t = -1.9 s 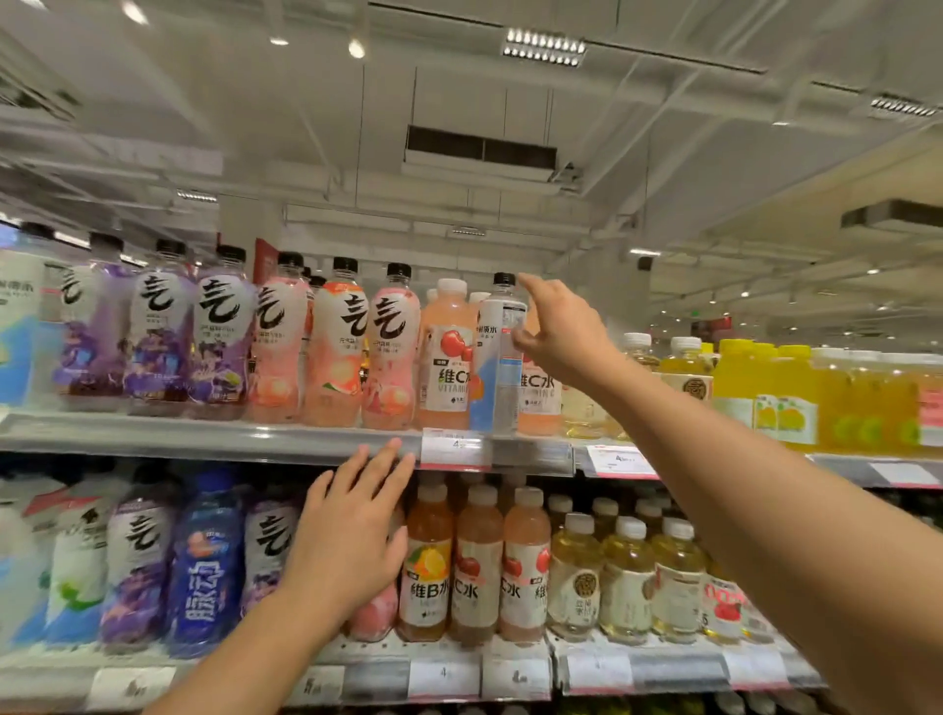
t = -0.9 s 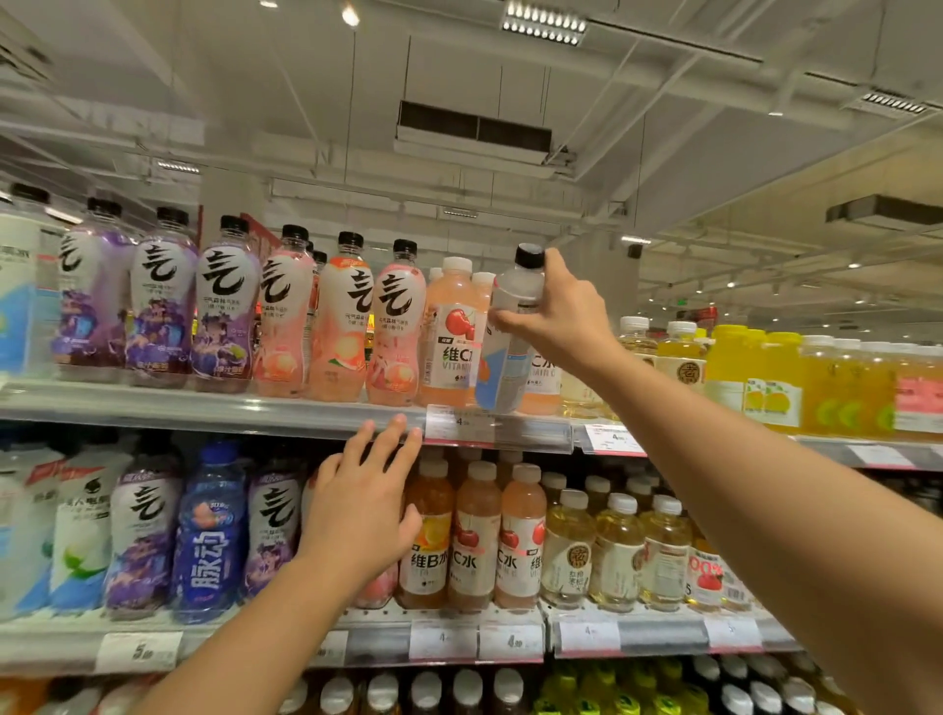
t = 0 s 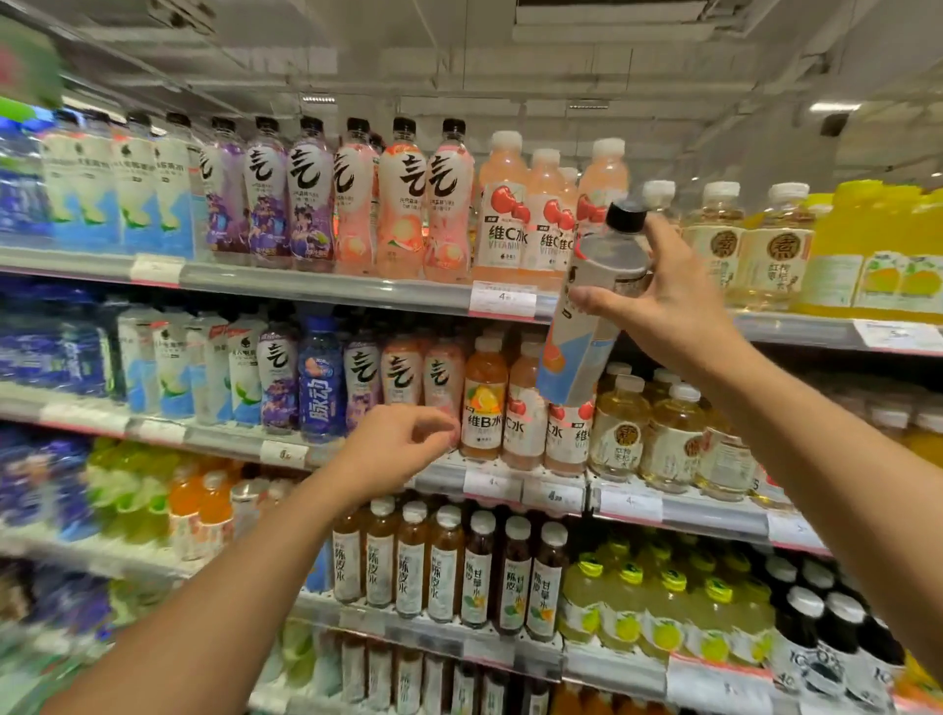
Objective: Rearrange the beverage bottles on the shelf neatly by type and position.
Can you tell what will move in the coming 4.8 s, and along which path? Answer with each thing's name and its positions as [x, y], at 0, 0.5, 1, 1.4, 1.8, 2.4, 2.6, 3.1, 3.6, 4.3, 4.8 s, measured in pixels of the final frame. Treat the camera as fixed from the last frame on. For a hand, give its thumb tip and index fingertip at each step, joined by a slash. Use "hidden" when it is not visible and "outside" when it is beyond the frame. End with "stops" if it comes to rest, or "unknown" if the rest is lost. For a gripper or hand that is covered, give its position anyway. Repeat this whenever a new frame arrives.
white and blue grapefruit electrolyte bottle with black cap: [592, 307] [511, 482] [430, 566] [366, 585] [306, 584] [249, 550] [243, 536] [246, 536] [267, 529] stops
pink cherry vitamin C water bottle: hidden [279, 535] [279, 535] [279, 535] [278, 537] [201, 571] [152, 594] [109, 641] [132, 639] [162, 638] [303, 595]
left hand: [449, 438]/[460, 426] [379, 662]/[390, 643] [268, 628]/[277, 613] [256, 532]/[258, 488] [276, 515]/[275, 486] [187, 532]/[185, 519] [134, 556]/[138, 541] [98, 600]/[101, 585] [119, 598]/[127, 583] [161, 593]/[164, 574] [291, 542]/[301, 515]
right hand: [568, 290]/[601, 222] [491, 462]/[517, 419] [414, 571]/[438, 497] [337, 574]/[401, 513] [279, 587]/[317, 532] [233, 553]/[262, 503] [229, 544]/[257, 496] [247, 540]/[255, 492] [273, 519]/[292, 479] [234, 585]/[245, 549] [272, 623]/[303, 558]

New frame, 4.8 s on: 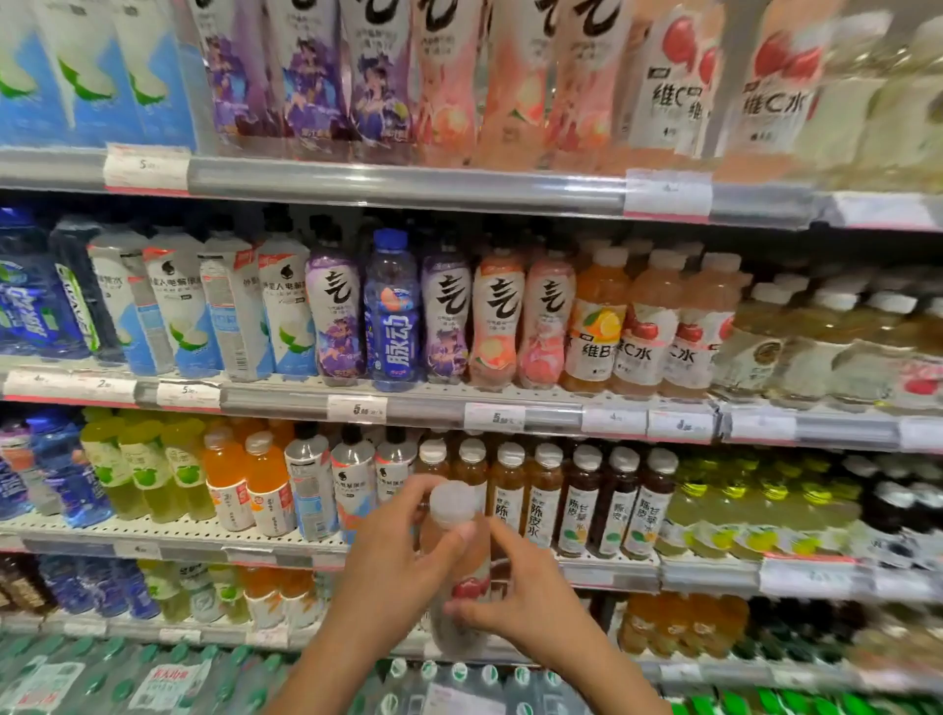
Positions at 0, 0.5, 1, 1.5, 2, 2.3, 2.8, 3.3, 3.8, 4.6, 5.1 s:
pink cherry vitamin C water bottle: [458, 568] [605, 465] [759, 189] [790, 22] [723, 72] [716, 75] [728, 76] [724, 91] stops
pink cherry vitamin C water bottle: [663, 81] [663, 81] [663, 81] [663, 81] [663, 81] [663, 81] [663, 81] [649, 77] [632, 86] [664, 65] [653, 116]
pink cherry vitamin C water bottle: [781, 81] [781, 81] [781, 81] [781, 81] [781, 81] [781, 81] [781, 81] [771, 87] [768, 88] [810, 70] [790, 122]
left hand: [474, 524]/[461, 486] [606, 349]/[598, 284] [626, 272]/[612, 191] [624, 274]/[616, 197] [633, 266]/[614, 201] [636, 264]/[617, 198] [652, 225]/[630, 190] outside [702, 52]/outside [736, 51]/outside [868, 174]/[849, 108]
right hand: [447, 608]/[453, 529] [595, 484]/[608, 431] [744, 193]/[769, 163] [774, 9]/[817, 2] [718, 47]/outside [707, 50]/[800, 2] [743, 29]/outside outside [800, 6]/[812, 24] [844, 36]/[855, 20] [879, 183]/[884, 117]

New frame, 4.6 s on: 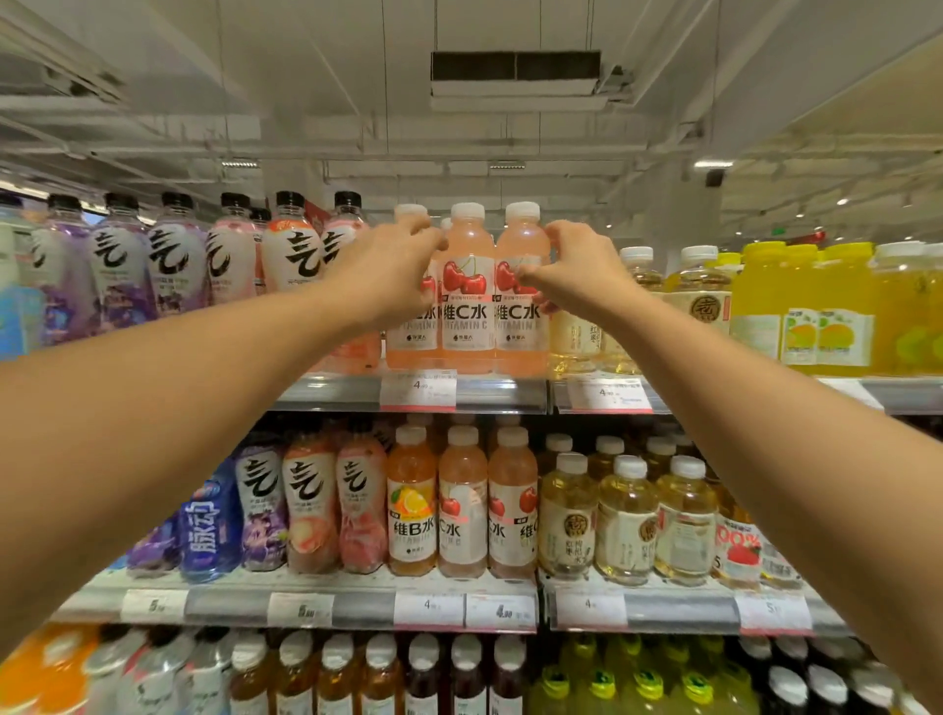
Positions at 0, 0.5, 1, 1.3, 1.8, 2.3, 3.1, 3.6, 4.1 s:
pink cherry vitamin C water bottle: [413, 289] [411, 324] [411, 324] [411, 324] [411, 324] [411, 324] hidden hidden hidden
pink cherry vitamin C water bottle: [522, 290] [520, 327] [520, 327] [520, 327] [520, 327] [520, 327] hidden hidden hidden
left hand: [431, 288]/[446, 239] [455, 401]/[456, 344] [411, 643]/[415, 569] outside outside outside outside outside outside
right hand: [513, 275]/[529, 262] [496, 400]/[510, 343] [453, 636]/[459, 563] outside outside outside outside outside outside

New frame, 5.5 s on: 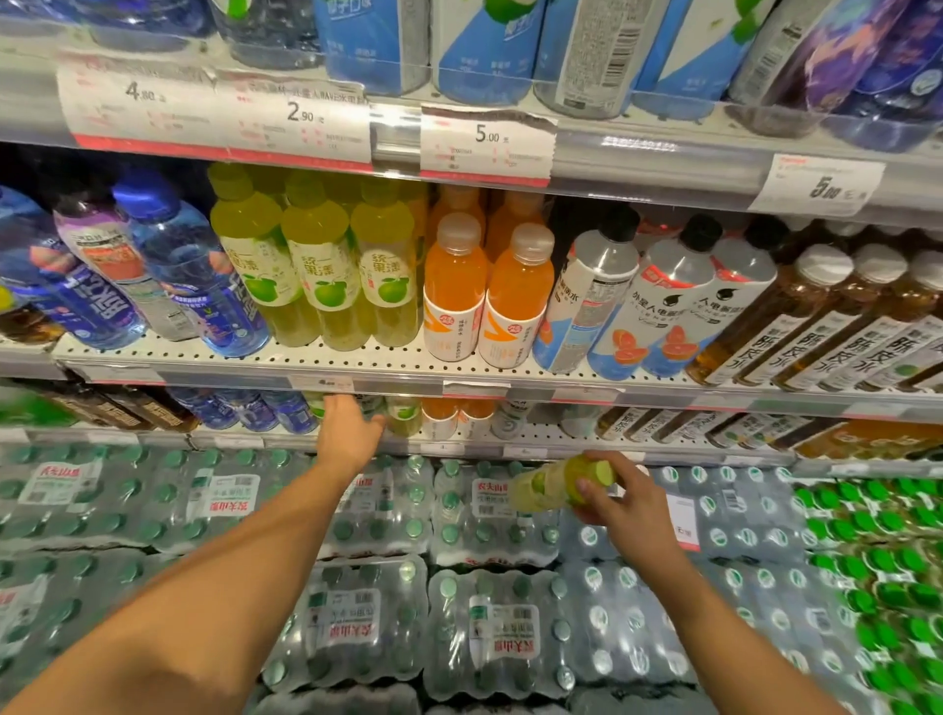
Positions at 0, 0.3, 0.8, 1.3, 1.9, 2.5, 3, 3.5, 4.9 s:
yellow-green plum drink bottle: [560, 485] [561, 489] [502, 481] [383, 432] [361, 415] [404, 413] stops
clear drink bottle with white cap: [368, 408] [377, 424] [347, 423] [240, 480] [198, 521] [295, 518] [470, 500] [572, 432] [594, 424]
left hand: [380, 418]/[354, 405] [385, 394]/[366, 402] [346, 430]/[330, 412] [240, 485]/[222, 468] [201, 523]/[182, 497] [309, 503]/[291, 486] [487, 506]/[480, 470] [459, 454]/[470, 382] [465, 458]/[460, 402]
right hand: [581, 483]/[580, 464] [591, 483]/[591, 468] [525, 475]/[525, 454] [385, 449]/[382, 420] [350, 405]/[365, 424] [374, 501]/[375, 476] [446, 527]/[475, 497] [551, 447]/[583, 430] [598, 412]/[609, 428]

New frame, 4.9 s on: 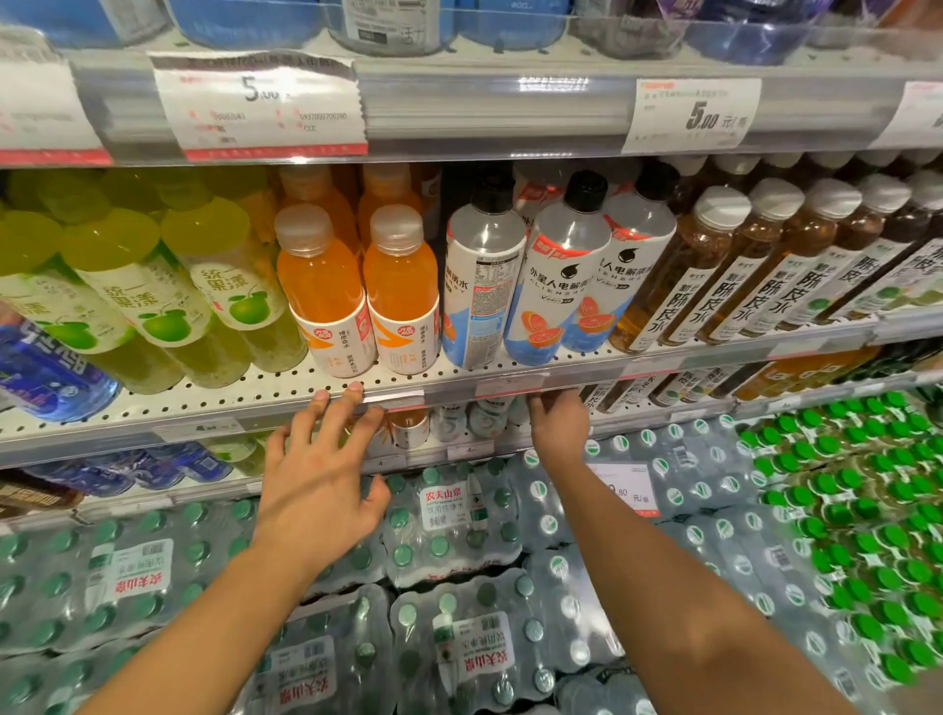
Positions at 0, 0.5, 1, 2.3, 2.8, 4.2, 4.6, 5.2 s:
clear drink bottle with white cap: [529, 411] [527, 413] [526, 413] [517, 441] stops
left hand: [381, 485]/[370, 420] [385, 487]/[372, 421] [387, 495]/[376, 432] outside/[290, 699] unknown
right hand: [532, 397]/[545, 412] [524, 379]/[543, 404] [529, 418]/[548, 416] outside/[532, 633] outside outside outside outside

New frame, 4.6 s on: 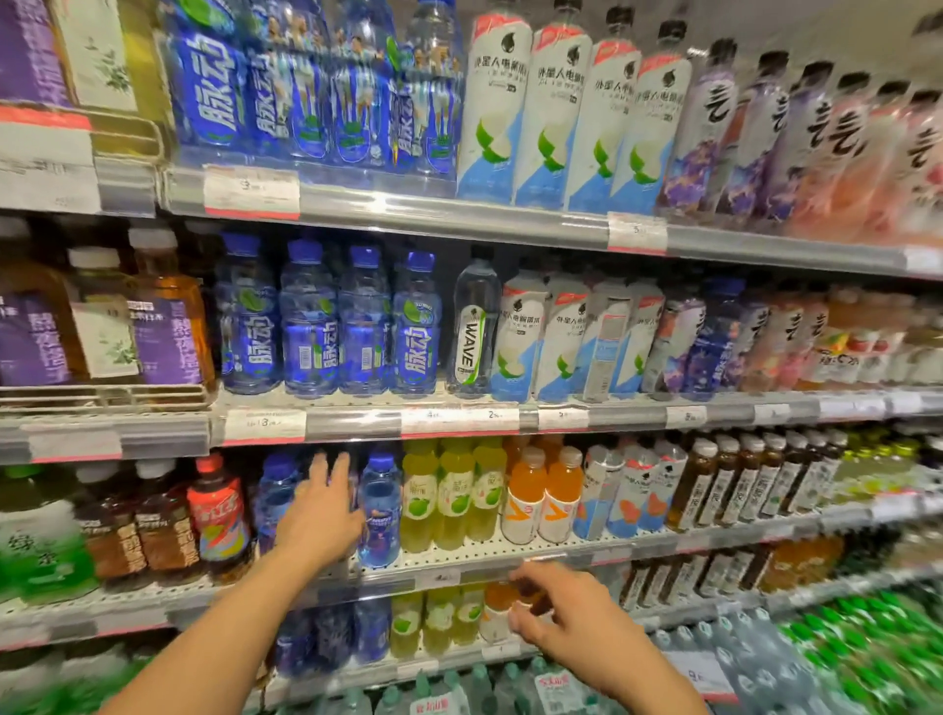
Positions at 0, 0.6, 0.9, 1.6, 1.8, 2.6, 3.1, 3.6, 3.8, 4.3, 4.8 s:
purple grape sparkling water bottle with black cap: [333, 516] [333, 510] [344, 539] [558, 447] [629, 390] [618, 361] [616, 362] [619, 390] [585, 426] [396, 566] [240, 680]
blue Mizone peach drink bottle: [713, 341] [713, 341] [713, 341] [713, 341] [713, 341] [712, 343] [716, 343] [748, 348] [717, 384] [515, 518] [364, 528]
left hand: [358, 512]/[338, 457] [351, 490]/[338, 457] [367, 537]/[365, 513] [616, 408]/[579, 380] [696, 352]/[663, 323] [678, 311]/[654, 287] [670, 319]/[656, 299] [674, 349]/[637, 319] [641, 386]/[604, 360] [445, 514]/[414, 492] [278, 618]/[250, 594]
right hand: [506, 610]/[503, 577] [503, 635]/[504, 596] [511, 632]/[507, 594] [677, 429]/[658, 405] [714, 383]/[697, 362] [728, 318]/[734, 277] [726, 302]/[743, 287] [759, 317]/[777, 303] [730, 337]/[738, 328] [509, 475]/[529, 455] [356, 500]/[376, 475]

